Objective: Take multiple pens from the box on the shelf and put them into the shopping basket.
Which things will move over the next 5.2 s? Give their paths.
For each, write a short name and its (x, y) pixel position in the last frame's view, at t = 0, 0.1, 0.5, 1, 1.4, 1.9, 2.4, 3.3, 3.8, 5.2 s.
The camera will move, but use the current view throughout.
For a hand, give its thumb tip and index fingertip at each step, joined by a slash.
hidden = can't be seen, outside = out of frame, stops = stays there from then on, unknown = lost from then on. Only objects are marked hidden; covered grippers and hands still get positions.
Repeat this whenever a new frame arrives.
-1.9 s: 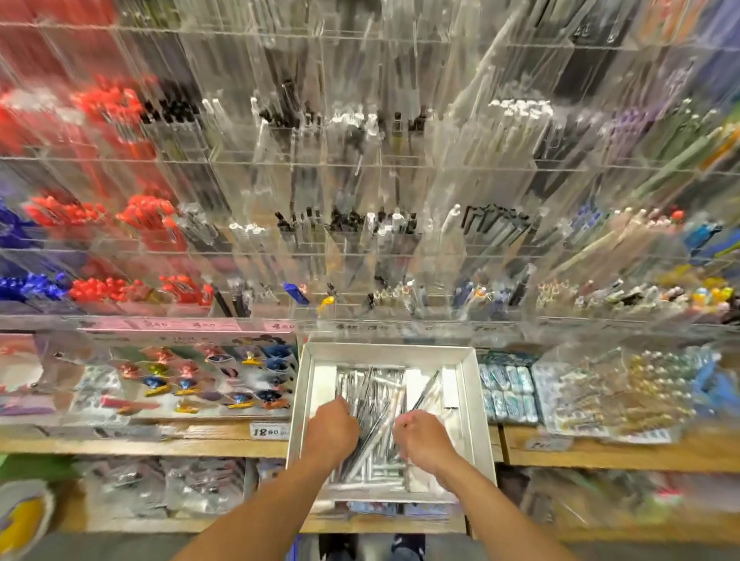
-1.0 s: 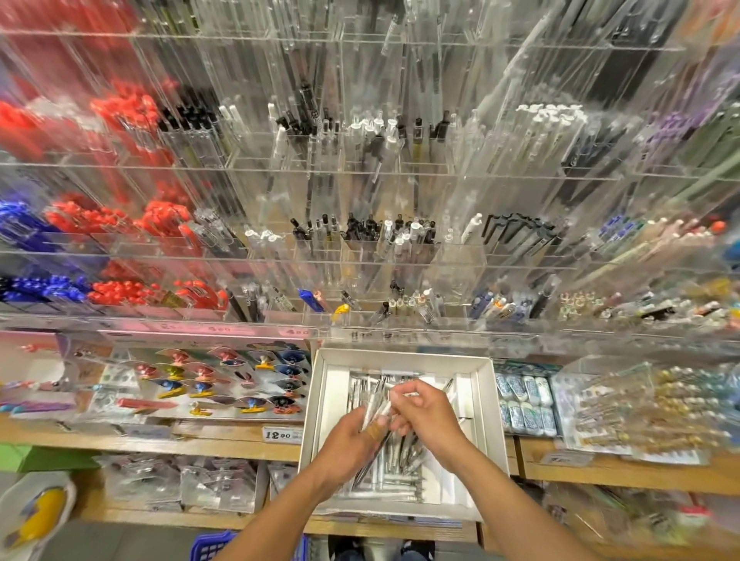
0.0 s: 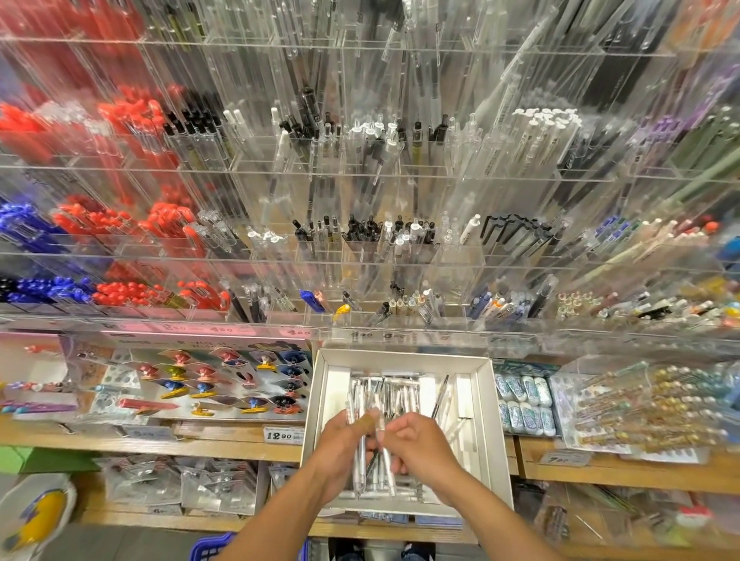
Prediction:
bunch of white pens: (360, 445) (365, 445) (344, 442) (345, 443) (350, 441) (358, 443) (358, 448) (350, 438) (371, 441) (327, 441)
left hand: (385, 413)/(366, 413) (385, 409)/(374, 415) (351, 408)/(353, 415) (353, 415)/(356, 415) (373, 403)/(356, 410) (375, 421)/(378, 422) (378, 409)/(379, 417) (359, 400)/(368, 403) (399, 418)/(399, 417) (357, 415)/(348, 413)
right hand: (378, 435)/(384, 432) (368, 436)/(372, 438) (425, 430)/(420, 431) (414, 427)/(425, 412) (391, 435)/(397, 439) (454, 442)/(461, 417) (399, 425)/(409, 412) (416, 378)/(412, 376) (380, 381)/(380, 384) (357, 493)/(362, 492)

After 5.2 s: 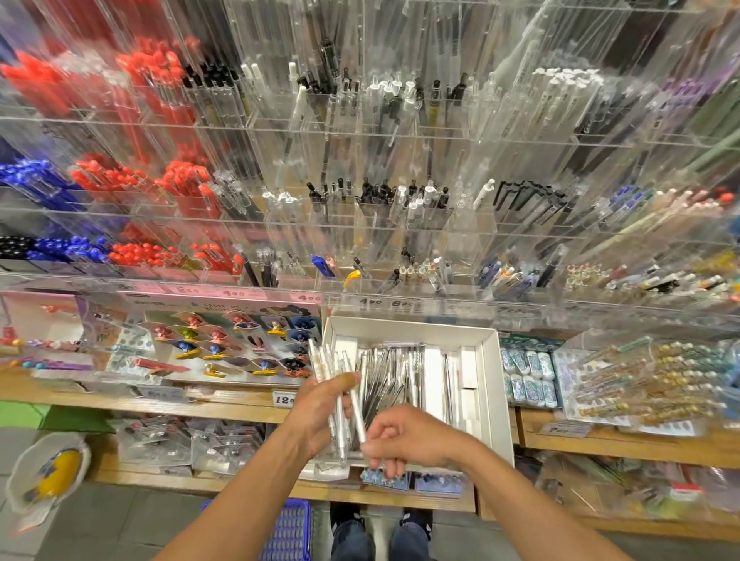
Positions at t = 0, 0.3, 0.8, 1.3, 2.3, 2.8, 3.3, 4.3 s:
bunch of white pens: (334, 403) (319, 402) (312, 402) (331, 407) (327, 419) (342, 419) (327, 420) (343, 422)
left hand: (364, 378)/(355, 378) (342, 379)/(342, 379) (332, 378)/(331, 376) (366, 391)/(358, 385) (349, 399)/(352, 397) (373, 389)/(352, 388) (350, 401)/(344, 394) (371, 397)/(368, 399)
right hand: (363, 450)/(368, 449) (386, 442)/(386, 450) (410, 407)/(409, 419) (389, 394)/(390, 401) (464, 421)/(462, 428) (349, 438)/(361, 437) (423, 404)/(415, 404) (370, 415)/(375, 421)

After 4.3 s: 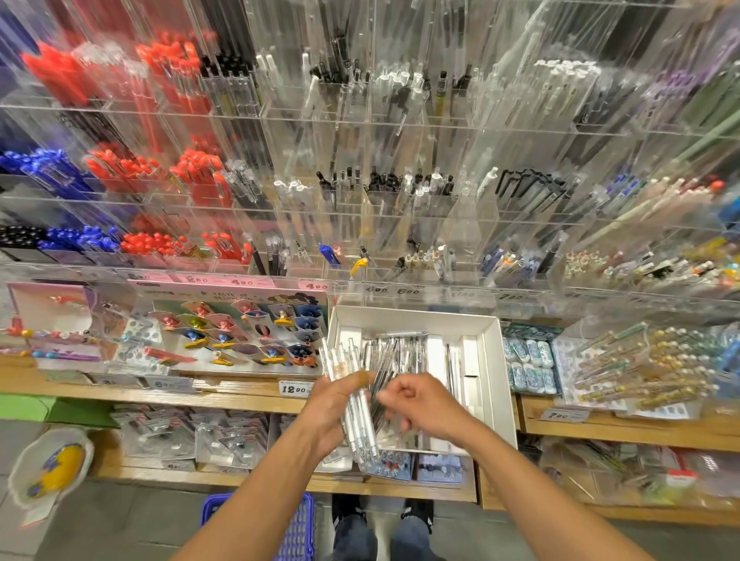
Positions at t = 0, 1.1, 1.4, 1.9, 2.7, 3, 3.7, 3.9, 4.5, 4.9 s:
bunch of white pens: (353, 405) (317, 432) (275, 496) outside outside outside outside outside outside outside
single white pen: hidden (418, 432) (340, 487) outside outside outside outside outside stops
blue shopping basket: (272, 529) (272, 529) (272, 529) (272, 529) (272, 529) (272, 529) (272, 529) (272, 529) (272, 529) (291, 545)
left hand: (380, 380)/(376, 384) (337, 421)/(337, 411) (289, 479)/(298, 471) outside outside outside outside outside outside outside
right hand: (378, 399)/(383, 405) (404, 392)/(410, 407) (335, 428)/(339, 439) outside outside outside outside outside (285, 535)/(283, 533) (294, 517)/(297, 505)

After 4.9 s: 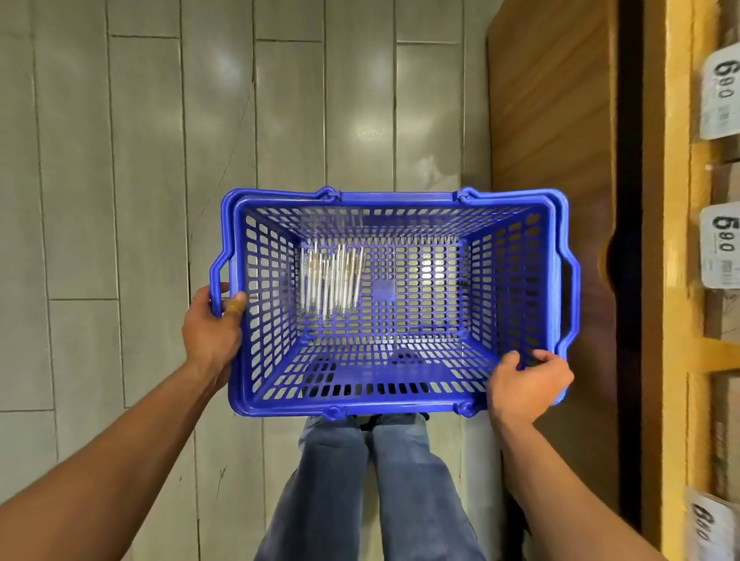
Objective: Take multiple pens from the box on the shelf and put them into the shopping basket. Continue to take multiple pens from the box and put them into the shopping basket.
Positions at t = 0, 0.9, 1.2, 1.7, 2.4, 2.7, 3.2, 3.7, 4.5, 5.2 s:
blue shopping basket: (395, 301) (386, 297) (419, 289) stops
left hand: (244, 292)/(236, 290) (246, 313)/(261, 324) unknown
right hand: (517, 356)/(535, 355) (600, 379)/(601, 364) unknown

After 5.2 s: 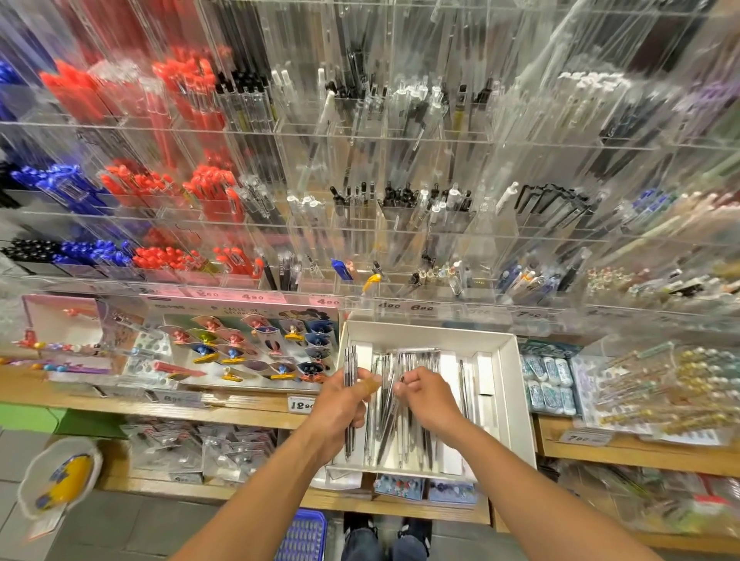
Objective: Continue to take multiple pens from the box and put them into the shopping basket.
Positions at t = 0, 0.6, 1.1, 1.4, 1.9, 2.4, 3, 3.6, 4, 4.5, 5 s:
bunch of dark grey pens: (350, 399) (356, 409) (341, 419) (339, 419) (340, 424) (348, 419) (350, 426) (358, 414) (367, 416) (358, 419) (359, 418)
left hand: (380, 379)/(371, 378) (378, 383)/(372, 386) (370, 395)/(359, 402) (364, 398)/(357, 404) (365, 401)/(359, 407) (390, 396)/(376, 394) (378, 406)/(368, 400) (403, 396)/(380, 386) (396, 403)/(390, 404) (394, 405)/(380, 401) (397, 407)/(382, 401)
right hand: (394, 380)/(401, 382) (396, 355)/(403, 352) (388, 375)/(396, 387) (376, 389)/(389, 385) (359, 452)/(378, 454) (381, 378)/(384, 375) (389, 391)/(388, 372) (392, 369)/(392, 365) (429, 397)/(430, 393) (415, 391)/(422, 396) (398, 389)/(397, 390)

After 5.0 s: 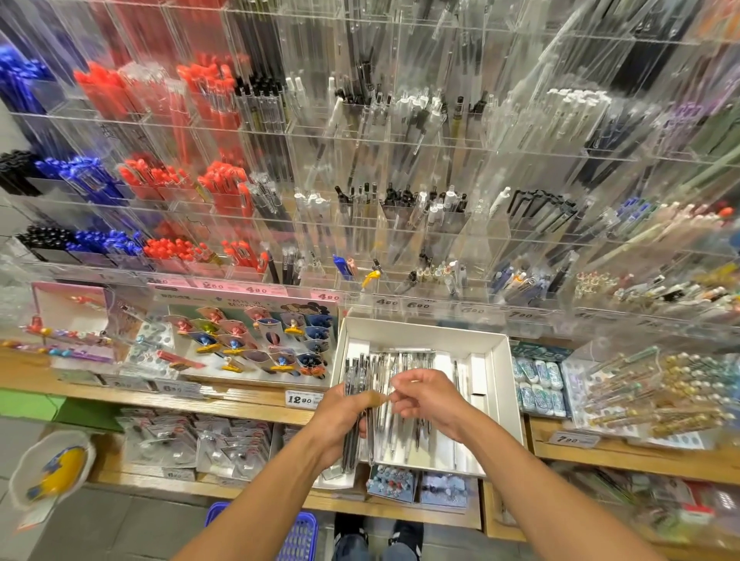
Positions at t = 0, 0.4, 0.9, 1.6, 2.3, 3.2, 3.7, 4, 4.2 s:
bunch of dark grey pens: (354, 411) (350, 421) (350, 420) (374, 402) (360, 400) (358, 406) (365, 405) (354, 401) (362, 402)
left hand: (391, 399)/(376, 396) (373, 414)/(372, 410) (374, 410)/(368, 402) (411, 393)/(382, 384) (381, 396)/(381, 393) (379, 398)/(372, 396) (395, 384)/(366, 386) (381, 391)/(371, 391) (381, 392)/(374, 392)
right hand: (392, 385)/(390, 386) (407, 371)/(411, 381) (410, 372)/(413, 382) (398, 363)/(399, 366) (428, 405)/(423, 411) (420, 419)/(418, 421) (372, 405)/(381, 405) (385, 393)/(388, 396) (430, 403)/(427, 399)

